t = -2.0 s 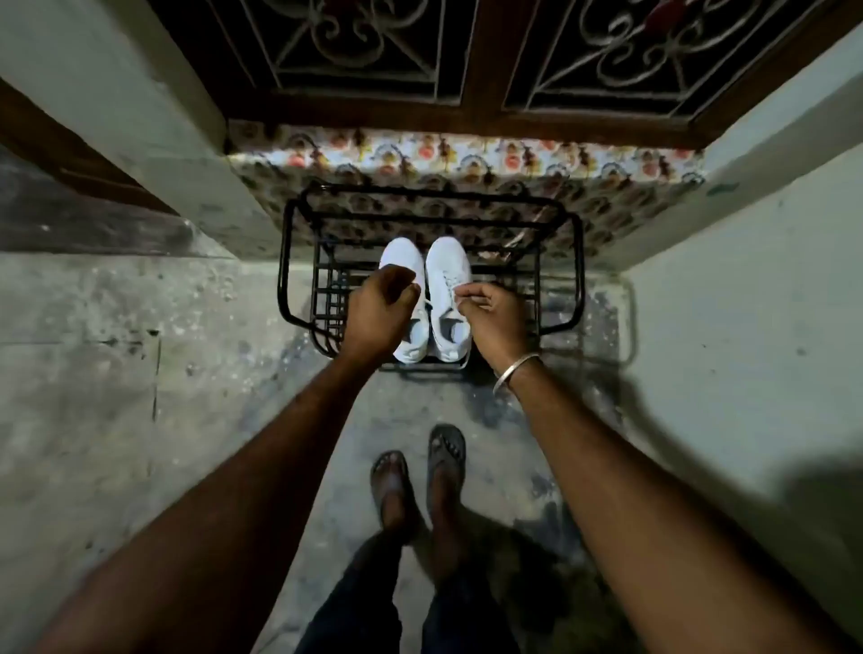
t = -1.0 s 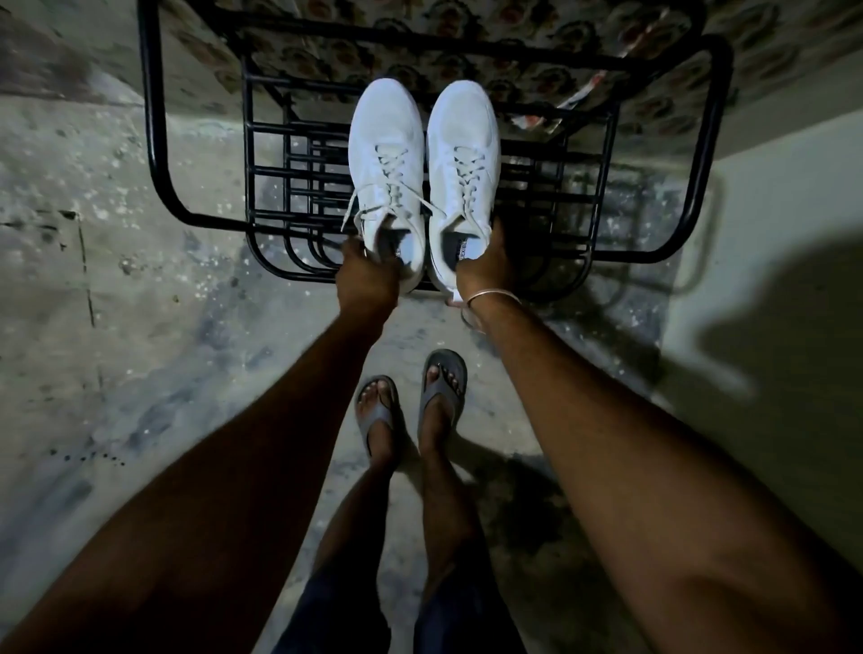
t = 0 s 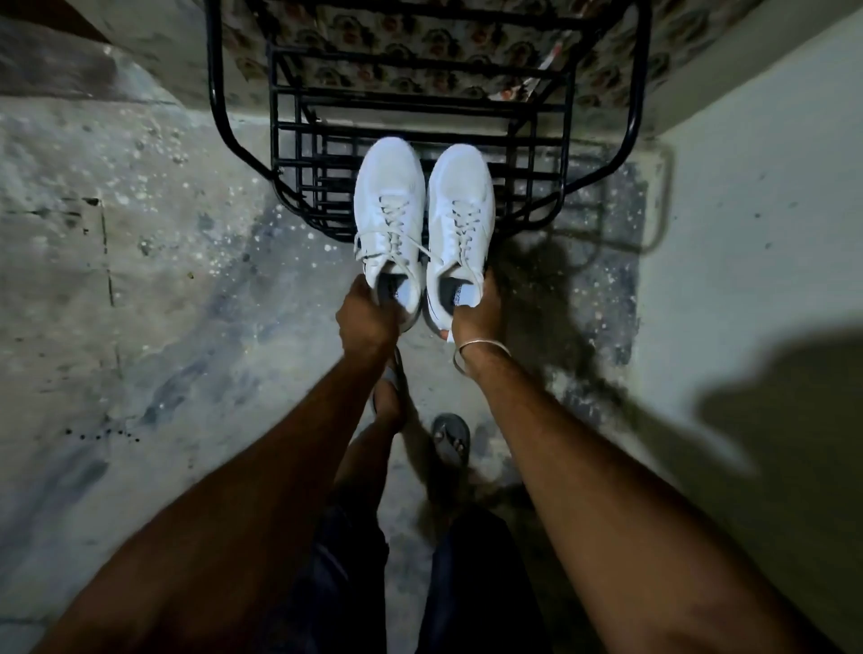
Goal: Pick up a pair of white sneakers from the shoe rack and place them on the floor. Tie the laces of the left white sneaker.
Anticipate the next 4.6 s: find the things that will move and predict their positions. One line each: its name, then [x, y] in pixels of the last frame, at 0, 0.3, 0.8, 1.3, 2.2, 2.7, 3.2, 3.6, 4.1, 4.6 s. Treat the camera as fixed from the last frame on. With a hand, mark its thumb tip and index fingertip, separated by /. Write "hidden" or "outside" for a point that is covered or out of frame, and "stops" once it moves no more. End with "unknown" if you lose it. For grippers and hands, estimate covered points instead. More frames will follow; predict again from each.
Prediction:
white sneaker: [390, 229] [397, 317] [395, 346] [390, 315] [381, 326] [381, 326] [381, 335] [380, 333] [378, 340] [377, 342]
white sneaker: [460, 236] [463, 320] [437, 346] [424, 315] [436, 328] [435, 329] [434, 339] stops
left hand: [394, 297]/[383, 277] [404, 376]/[391, 358] [400, 382]/[395, 368] [393, 339]/[385, 334] [387, 337]/[381, 332] [387, 341]/[369, 313] [377, 334]/[371, 323] [374, 331]/[362, 330] [369, 328]/[361, 333] [364, 305]/[362, 302]
right hand: [458, 306]/[473, 270] [464, 379]/[477, 343] [438, 381]/[441, 357] [422, 344]/[438, 325] [431, 331]/[419, 319] [428, 339]/[417, 342] [384, 331]/[391, 325] [383, 328]/[382, 321] [385, 325]/[385, 332] [367, 329]/[361, 322]

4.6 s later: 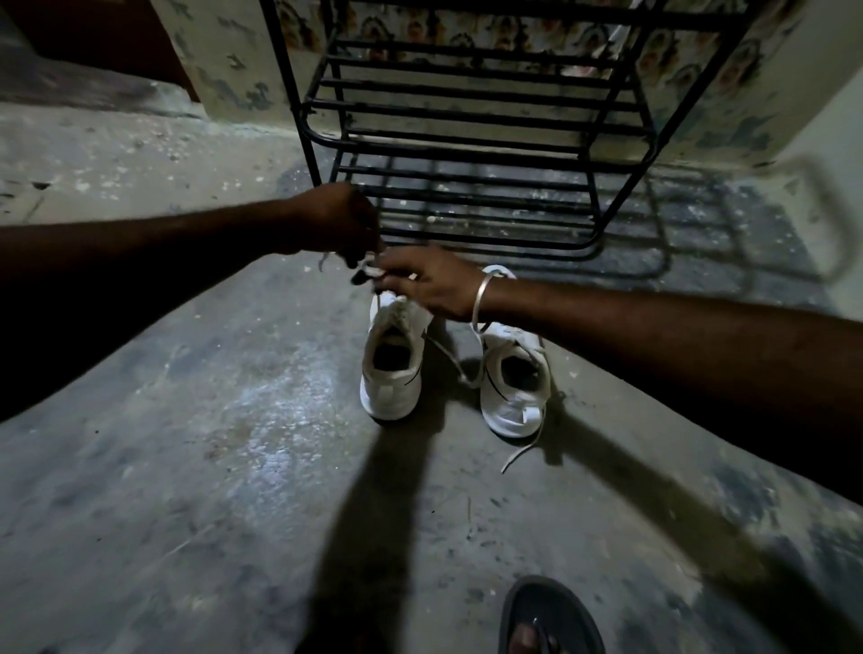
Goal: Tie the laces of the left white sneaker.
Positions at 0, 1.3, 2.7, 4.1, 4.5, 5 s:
left hand: [379, 246]/[376, 246] [385, 286]/[378, 287] [293, 341]/[296, 338] [373, 347]/[376, 348] [386, 297]/[392, 295] [394, 298]/[403, 297]
right hand: [379, 278]/[368, 278] [403, 294]/[407, 288] [449, 328]/[446, 332] [408, 287]/[410, 299] [410, 291]/[403, 298] [407, 308]/[419, 297]

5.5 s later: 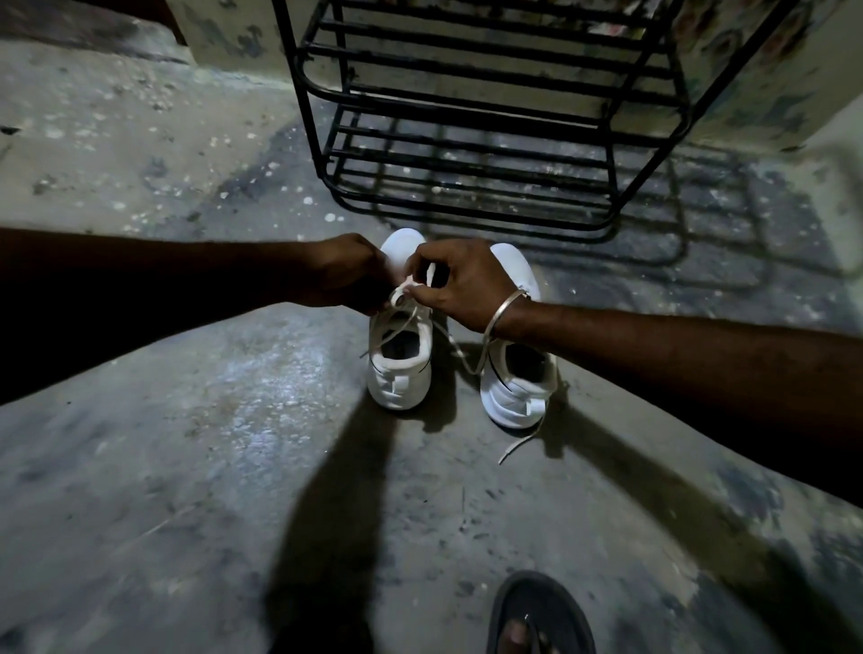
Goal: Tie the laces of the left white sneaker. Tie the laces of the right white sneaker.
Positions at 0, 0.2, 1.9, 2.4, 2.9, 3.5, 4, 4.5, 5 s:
white sneaker: [401, 325] [400, 326] [400, 324] [401, 324] [400, 323] [399, 322] [399, 321] [397, 318] [354, 299]
right hand: [405, 287]/[411, 280] [409, 284]/[421, 284] [416, 290]/[424, 292] [431, 300]/[442, 305] [439, 306]/[448, 312] [445, 305]/[451, 312] [420, 316]/[442, 319] [419, 340]/[422, 325] [367, 324]/[369, 308]

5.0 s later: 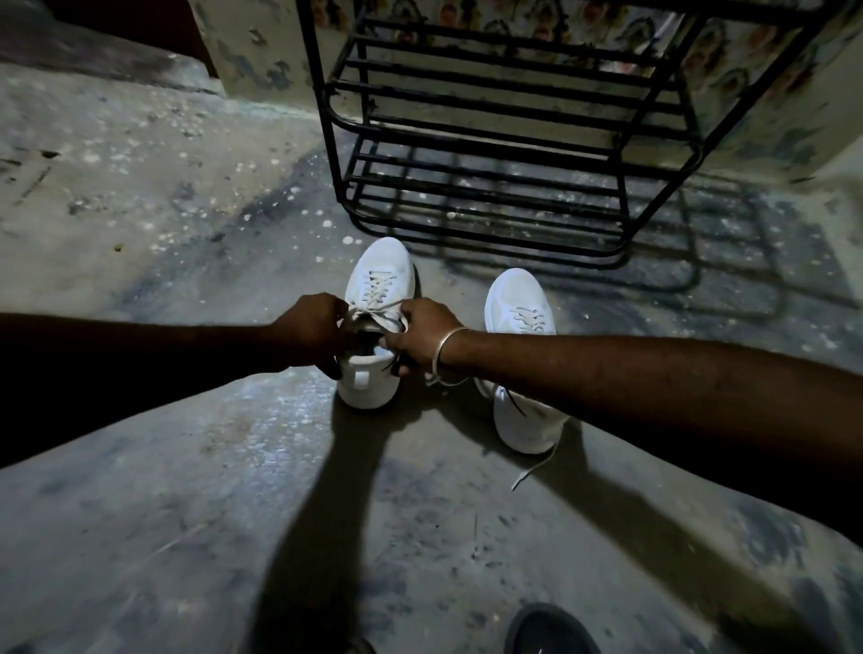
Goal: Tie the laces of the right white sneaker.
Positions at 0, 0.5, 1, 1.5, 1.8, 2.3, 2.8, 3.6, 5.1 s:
white sneaker: [375, 322] [391, 331] stops
white sneaker: [523, 360] [528, 362] [533, 362] [544, 367] [548, 367] [543, 365] [541, 365] [540, 365] [533, 362]
left hand: [363, 345]/[357, 333] [451, 334]/[452, 304] [511, 372]/[504, 353] [529, 310]/[523, 328] [593, 254]/[573, 270] [540, 328]/[580, 282] [547, 273]/[555, 269] [545, 354]/[538, 339] [473, 347]/[468, 352]
right hand: [383, 346]/[385, 330] [534, 329]/[531, 317] [564, 385]/[578, 392] [560, 337]/[570, 352] [543, 331]/[545, 340] [552, 349]/[554, 319] [553, 344]/[554, 322] [549, 331]/[555, 325] [580, 359]/[579, 369]

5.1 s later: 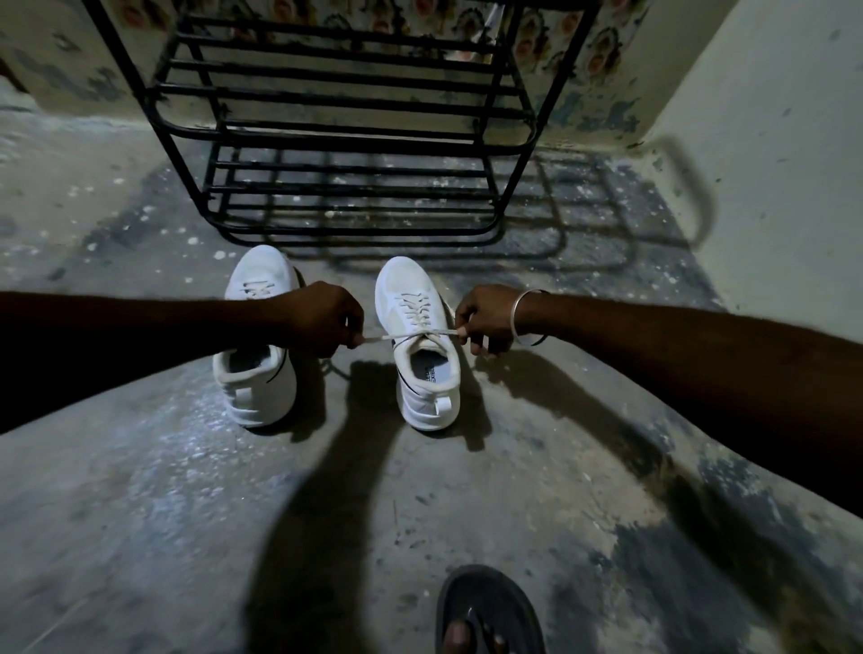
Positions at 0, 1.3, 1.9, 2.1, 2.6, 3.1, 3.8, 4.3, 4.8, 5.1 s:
left hand: [359, 340]/[354, 346] [366, 366]/[366, 364] [427, 328]/[427, 333] [435, 305]/[444, 306] [427, 299]/[429, 301] [416, 294]/[419, 302] [421, 322]/[424, 285] [421, 314]/[423, 289] [419, 323]/[421, 320] [411, 317]/[412, 324]
right hand: [464, 332]/[466, 340] [458, 329]/[468, 335] [449, 302]/[442, 304] [448, 297]/[434, 286] [447, 310]/[446, 285] [447, 304]/[437, 301] [455, 315]/[426, 314] [448, 314]/[431, 317] [452, 327]/[430, 330] [452, 328]/[436, 322]

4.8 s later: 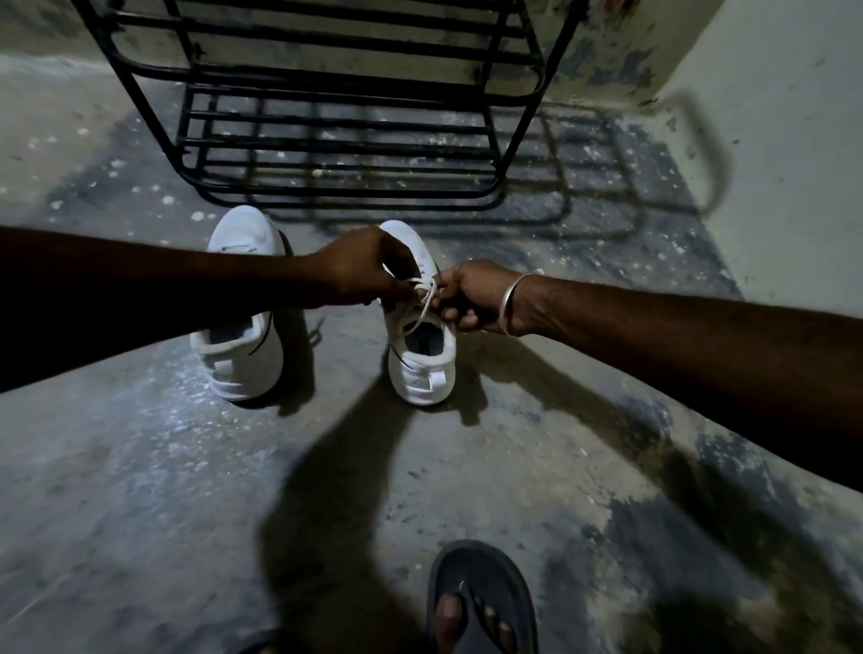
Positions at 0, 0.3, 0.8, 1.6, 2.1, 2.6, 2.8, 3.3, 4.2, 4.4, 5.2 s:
left hand: [412, 292]/[415, 289] [404, 286]/[405, 293] [418, 311]/[415, 294] [415, 300]/[409, 284] [405, 291]/[393, 292] [404, 311]/[391, 308] [407, 302]/[392, 302] [416, 301]/[399, 307] [390, 307]/[368, 320] [386, 307]/[362, 321] [374, 306]/[359, 319]
right hand: [448, 297]/[425, 300] [448, 298]/[431, 291] [444, 298]/[430, 299] [441, 295]/[427, 291] [433, 294]/[433, 291] [420, 316]/[428, 307] [423, 301]/[426, 305] [426, 290]/[425, 304] [454, 304]/[449, 297] [463, 302]/[461, 297] [470, 316]/[462, 313]

